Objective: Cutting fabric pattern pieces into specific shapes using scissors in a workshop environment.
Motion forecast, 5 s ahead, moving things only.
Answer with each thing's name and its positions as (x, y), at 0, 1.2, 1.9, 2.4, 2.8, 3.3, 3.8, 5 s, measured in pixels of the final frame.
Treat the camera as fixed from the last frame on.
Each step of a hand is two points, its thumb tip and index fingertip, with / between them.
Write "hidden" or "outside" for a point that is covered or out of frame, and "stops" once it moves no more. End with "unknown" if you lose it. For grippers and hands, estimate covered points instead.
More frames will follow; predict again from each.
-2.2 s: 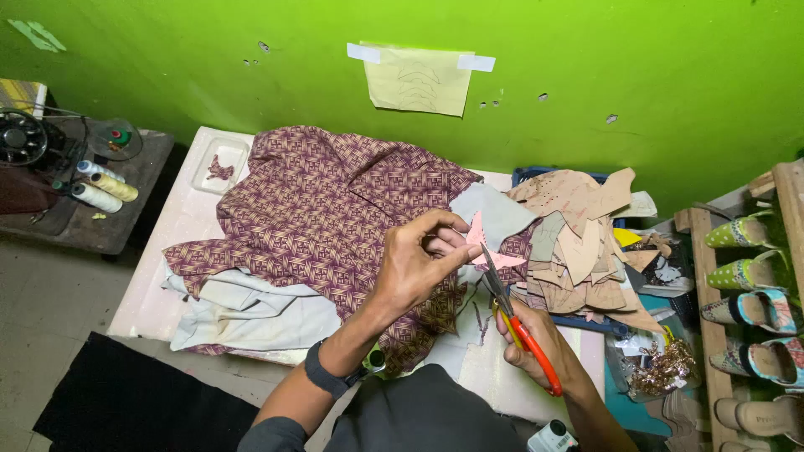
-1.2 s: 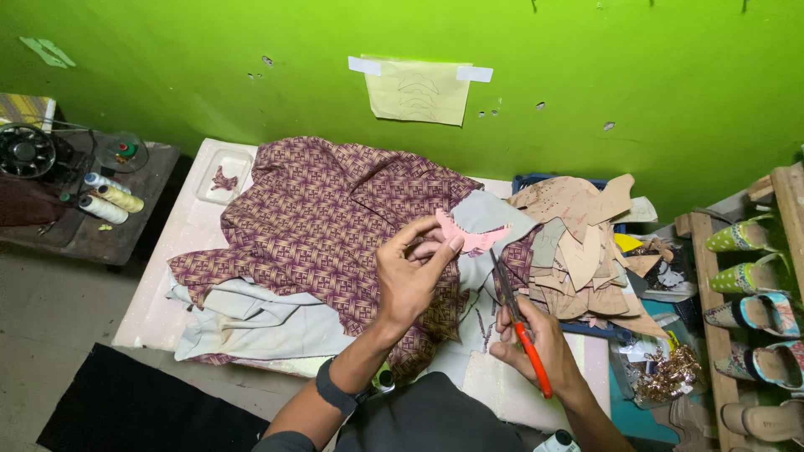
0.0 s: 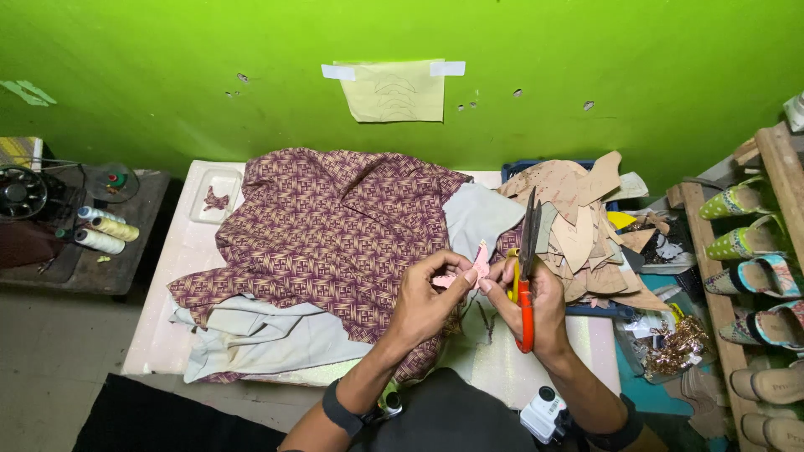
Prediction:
red and yellow scissors: (525, 274) (490, 281) (500, 330) (508, 341) stops
pink pattern template: (474, 271) (459, 306) (450, 329) (466, 323) (474, 319) (478, 311) (477, 310) (514, 305)
small purple patterned fabric cutout: hidden hidden hidden hidden hidden (475, 309) hidden (441, 297)
left hand: (472, 274)/(472, 273) (452, 309)/(456, 305) (445, 326)/(447, 317) (452, 318)/(454, 311) (459, 310)/(462, 306) (462, 295)/(464, 299) (463, 294)/(464, 298) (437, 296)/(442, 294)
right hand: (486, 283)/(507, 279) (469, 317)/(493, 301) (503, 360)/(509, 341) (494, 323)/(500, 310) (494, 316)/(497, 300) (500, 332)/(503, 319) (497, 321)/(496, 302) (529, 304)/(537, 293)

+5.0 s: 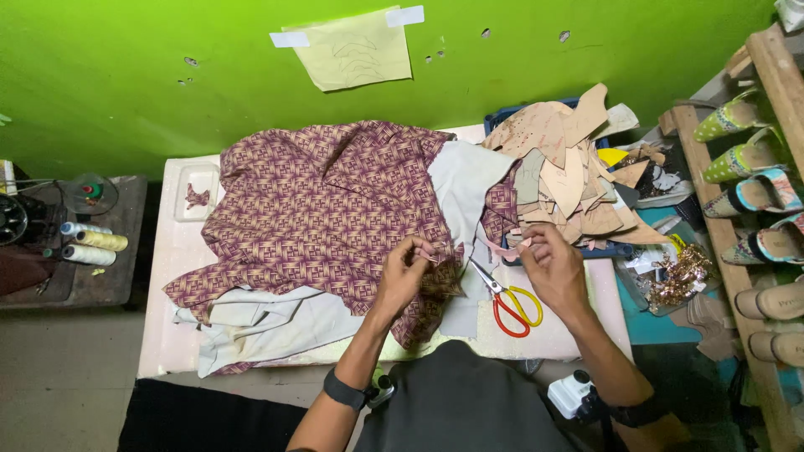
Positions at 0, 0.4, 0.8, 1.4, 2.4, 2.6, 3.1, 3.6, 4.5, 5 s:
pink pattern template: (507, 252) (483, 304) (485, 295) hidden (468, 272) stops
small purple patterned fabric cutout: (431, 257) (433, 274) (440, 290) (418, 307) (199, 354) (190, 353) (173, 290) (180, 241) (185, 199) (185, 199)
left hand: (426, 256)/(431, 254) (418, 263)/(427, 265) (423, 285)/(435, 280) (369, 319)/(370, 308) (7, 430)/outside (4, 419)/(2, 410) (9, 317)/(14, 310) (54, 232)/(54, 226) (67, 254)/(67, 240) (148, 274)/(154, 258)
right hand: (520, 248)/(527, 235) (496, 298)/(494, 294) (494, 291)/(487, 280) (400, 318)/(390, 293) (75, 394)/(82, 386) (63, 389)/(69, 382) (69, 300)/(70, 296) (83, 228)/(87, 225) (98, 233)/(116, 213) (194, 274)/(211, 256)

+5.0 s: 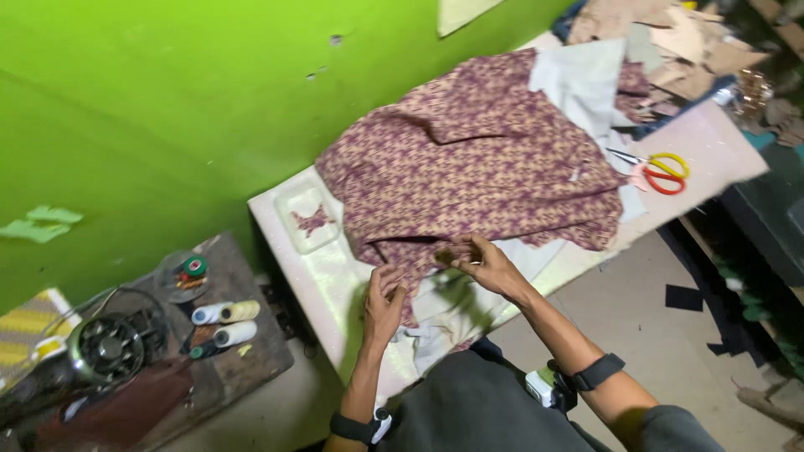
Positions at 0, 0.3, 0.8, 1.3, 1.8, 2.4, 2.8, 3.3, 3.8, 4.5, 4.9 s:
pink pattern template: (637, 176) (637, 176) (637, 176) (637, 176) hidden hidden hidden (664, 186) (735, 142) (644, 197) (620, 205)
large purple patterned fabric: (459, 169) (459, 169) (459, 169) (469, 170) (488, 169) (500, 145) (504, 149) (512, 148) (524, 151) (513, 149) (498, 151)
left hand: (404, 284)/(394, 268) (491, 252)/(485, 240) (609, 201)/(603, 196) (627, 213)/(614, 210) (656, 222)/(651, 172) (688, 156)/(703, 165) (661, 171)/(655, 169) (682, 193)/(678, 189) (716, 194)/(699, 178) (710, 201)/(676, 180) (676, 215)/(648, 191)
right hand: (457, 264)/(456, 243) (558, 247)/(552, 223) (678, 213)/(675, 196) (619, 221)/(625, 210) (652, 176)/(640, 164) (700, 100)/(685, 93) (710, 150)/(707, 141) (697, 177)/(688, 173) outside/(797, 131) (754, 194)/(753, 175) (706, 204)/(694, 203)

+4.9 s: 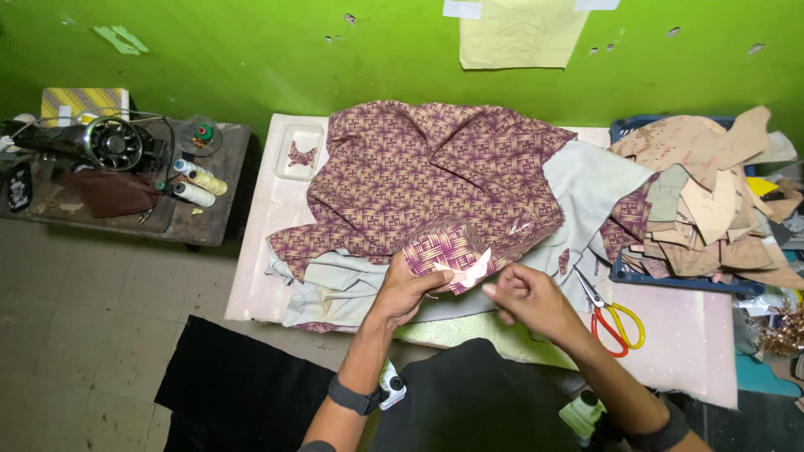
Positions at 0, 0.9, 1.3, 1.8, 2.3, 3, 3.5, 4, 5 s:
pink pattern template: (471, 270) (511, 267) (476, 279) (474, 275) (465, 266) (469, 267) (464, 261) (474, 269) (472, 274)
left hand: (450, 276)/(450, 250) (448, 268)/(459, 253) (455, 283)/(463, 259) (452, 264)/(456, 249) (445, 257)/(449, 245) (444, 274)/(444, 253) (447, 278)/(443, 247) (446, 276)/(443, 251) (455, 274)/(448, 249)
right hand: (491, 289)/(495, 289) (509, 264)/(507, 238) (471, 277)/(465, 257) (476, 278)/(482, 253) (490, 285)/(505, 254) (489, 258)/(487, 255) (486, 261)/(484, 258) (495, 265)/(493, 264) (490, 270)/(493, 261)

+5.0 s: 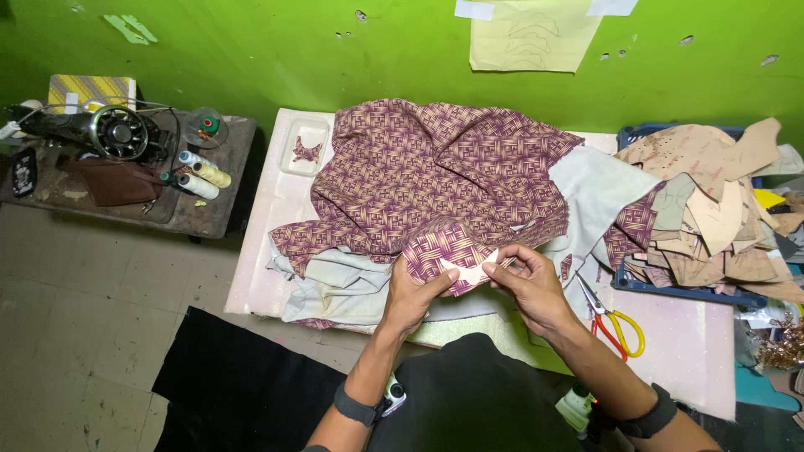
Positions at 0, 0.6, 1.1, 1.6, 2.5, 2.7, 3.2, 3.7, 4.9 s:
pink pattern template: (471, 272) (469, 273) (470, 273) (469, 277) (478, 279) (489, 291) (511, 293) (541, 325) (564, 259)
large purple patterned fabric: (430, 182) (429, 182) (430, 183) (432, 182) (434, 187) (433, 188) (430, 190) (443, 182) (451, 179)
left hand: (454, 272)/(448, 247) (459, 277)/(444, 249) (461, 277)/(444, 247) (459, 277)/(444, 250) (404, 253)/(440, 250) (415, 270)/(425, 307) (460, 265)/(455, 233) (506, 317)/(536, 258) (548, 235)/(533, 229)
right hand: (489, 269)/(492, 260) (487, 269)/(493, 266) (489, 263)/(490, 256) (489, 265)/(492, 255) (498, 260)/(513, 245) (499, 263)/(514, 238) (502, 266)/(518, 236) (516, 307)/(538, 271) (577, 272)/(569, 261)

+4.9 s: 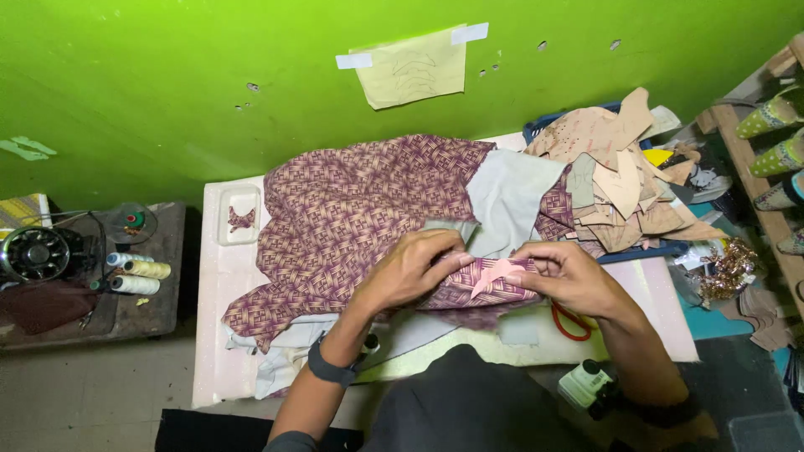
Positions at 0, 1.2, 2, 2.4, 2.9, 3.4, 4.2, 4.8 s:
pink pattern template: (498, 272) (502, 262) (494, 265) (494, 266) (495, 253) (487, 252) stops
left hand: (469, 261)/(458, 256) (455, 255)/(449, 246) (476, 277)/(476, 259) (481, 268)/(484, 259) (480, 253)/(477, 249) (472, 243)/(477, 245) (475, 258)/(477, 250) (471, 252)/(470, 242)
right hand: (512, 282)/(504, 273) (511, 272)/(513, 269) (499, 275)/(499, 268) (498, 277)/(499, 273) (506, 268)/(520, 246) (504, 260)/(503, 245) (505, 260)/(509, 246) (495, 272)/(514, 241)

